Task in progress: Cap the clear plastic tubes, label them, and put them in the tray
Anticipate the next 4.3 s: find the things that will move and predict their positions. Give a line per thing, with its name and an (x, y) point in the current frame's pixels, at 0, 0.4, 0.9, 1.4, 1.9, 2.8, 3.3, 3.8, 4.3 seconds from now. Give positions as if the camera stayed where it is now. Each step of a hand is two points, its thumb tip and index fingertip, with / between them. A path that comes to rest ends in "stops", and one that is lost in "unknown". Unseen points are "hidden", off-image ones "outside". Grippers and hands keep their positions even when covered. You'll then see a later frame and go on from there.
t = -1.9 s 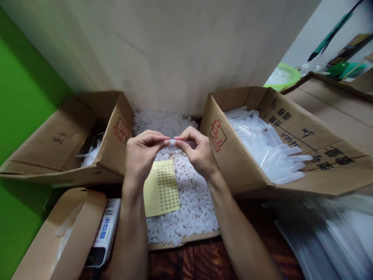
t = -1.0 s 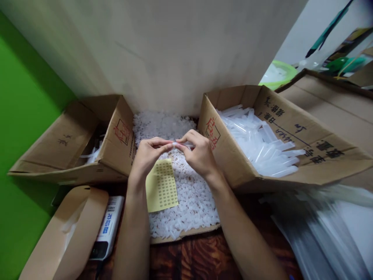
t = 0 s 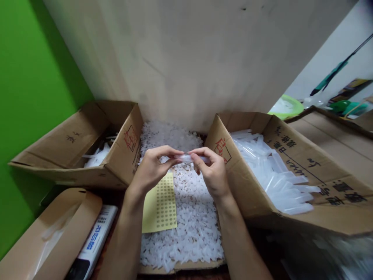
yellow sticker sheet: (160, 204) (160, 204) (160, 204) (156, 202) (171, 183) (182, 170) (182, 171) (183, 163) (182, 166)
clear plastic tube: (193, 159) (198, 158) (198, 160) (193, 158) (193, 166) (205, 161) (205, 161) (199, 164) (197, 164)
left hand: (185, 160)/(185, 158) (188, 154)/(186, 161) (187, 158)/(189, 162) (155, 179)/(155, 174) (170, 158)/(175, 159) (187, 156)/(186, 156) (185, 155)/(185, 157) (197, 160)/(196, 164) (195, 161)/(194, 164)
right hand: (190, 154)/(189, 156) (194, 150)/(197, 156) (195, 150)/(198, 158) (189, 149)/(191, 157) (178, 167)/(177, 167) (188, 159)/(184, 158) (189, 158)/(185, 157) (190, 159)/(183, 162) (191, 161)/(184, 166)

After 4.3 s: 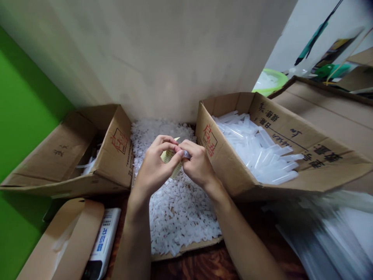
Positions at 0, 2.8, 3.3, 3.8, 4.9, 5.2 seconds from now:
yellow sticker sheet: (172, 159) (131, 206) stops
clear plastic tube: hidden hidden (177, 144) (178, 146) (188, 138) (184, 140)
left hand: (182, 152)/(182, 154) (183, 164)/(180, 160) (168, 140)/(166, 141) (170, 139)/(167, 140) (169, 166)/(169, 165) (168, 166)/(171, 165)

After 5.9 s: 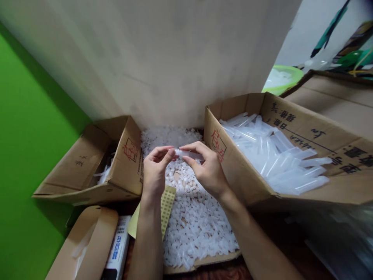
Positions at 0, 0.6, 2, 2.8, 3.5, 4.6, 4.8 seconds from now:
yellow sticker sheet: (163, 210) (163, 210) (159, 213) (176, 169) (180, 165) (178, 162) (185, 153)
clear plastic tube: (187, 154) (177, 168) (186, 159) (199, 156) (201, 155) (197, 156) (197, 156)
small translucent cap: (177, 152) (172, 167) hidden hidden hidden hidden hidden
left hand: (176, 150)/(172, 148) (130, 142)/(155, 133) (163, 188)/(160, 184) (181, 158)/(183, 156) (184, 157)/(184, 156) (192, 156)/(191, 159) (194, 154)/(193, 159)
right hand: (183, 155)/(181, 151) (170, 161)/(180, 172) (177, 161)/(184, 170) (183, 158)/(182, 160) (187, 157)/(184, 159) stops

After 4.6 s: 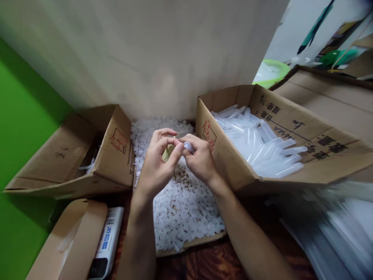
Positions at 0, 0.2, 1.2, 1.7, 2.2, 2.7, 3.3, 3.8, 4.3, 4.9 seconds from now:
yellow sticker sheet: (169, 152) (176, 143) (164, 156) (164, 148) (158, 154) (172, 213) stops
clear plastic tube: hidden hidden hidden hidden hidden hidden hidden (174, 142) (177, 139) (182, 140)
left hand: (183, 145)/(183, 149) (185, 143)/(184, 148) (167, 147)/(167, 139) (165, 146)/(162, 141) (159, 153)/(160, 151) (194, 178)/(191, 173) (191, 175)/(190, 174) (152, 149)/(155, 139) (163, 145)/(165, 142) (167, 144)/(166, 144)
right hand: (178, 146)/(174, 149) (180, 145)/(175, 150) (185, 141)/(175, 146) (48, 260)/(3, 279) (113, 170)/(101, 167) (253, 178)/(249, 182) (269, 159)/(255, 157) (166, 142)/(180, 136) (176, 135)/(182, 136) (180, 135)/(185, 139)

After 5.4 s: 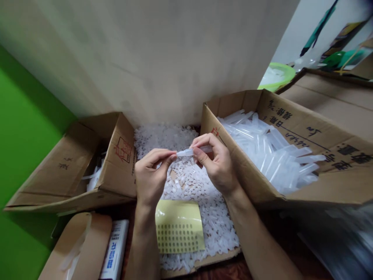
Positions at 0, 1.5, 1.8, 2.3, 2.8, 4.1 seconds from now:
yellow sticker sheet: (178, 226) (178, 226) (178, 226) (178, 226) (178, 226) (177, 204)
clear plastic tube: (193, 152) (191, 147) (186, 149) (183, 153) (185, 156) (203, 145)
left hand: (177, 155)/(178, 155) (171, 151)/(171, 147) (170, 148)/(172, 152) (176, 155)/(174, 152) (181, 161)/(177, 153) (181, 178)/(177, 185)
right hand: (192, 147)/(196, 152) (188, 146)/(190, 143) (185, 149)/(186, 148) (182, 149)/(184, 151) (185, 148)/(187, 155) (195, 144)/(192, 143)

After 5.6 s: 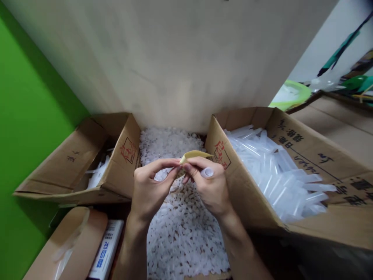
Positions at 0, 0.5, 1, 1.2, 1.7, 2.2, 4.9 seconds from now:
yellow sticker sheet: (194, 156) (194, 157) (188, 157) (183, 155) (179, 154) (174, 158) (170, 167)
clear plastic tube: (207, 173) (205, 172) (206, 175) (204, 173) (202, 174) (198, 176) hidden
left hand: (181, 168)/(181, 166) (181, 167)/(182, 165) (176, 169)/(179, 172) (176, 167)/(178, 168) (175, 166)/(176, 173) (190, 171)/(193, 177) (164, 169)/(172, 152)
right hand: (183, 164)/(176, 167) (185, 165)/(175, 167) (182, 165)/(174, 170) (181, 166)/(175, 171) (179, 163)/(177, 171) (183, 167)/(181, 176) (275, 168)/(245, 162)

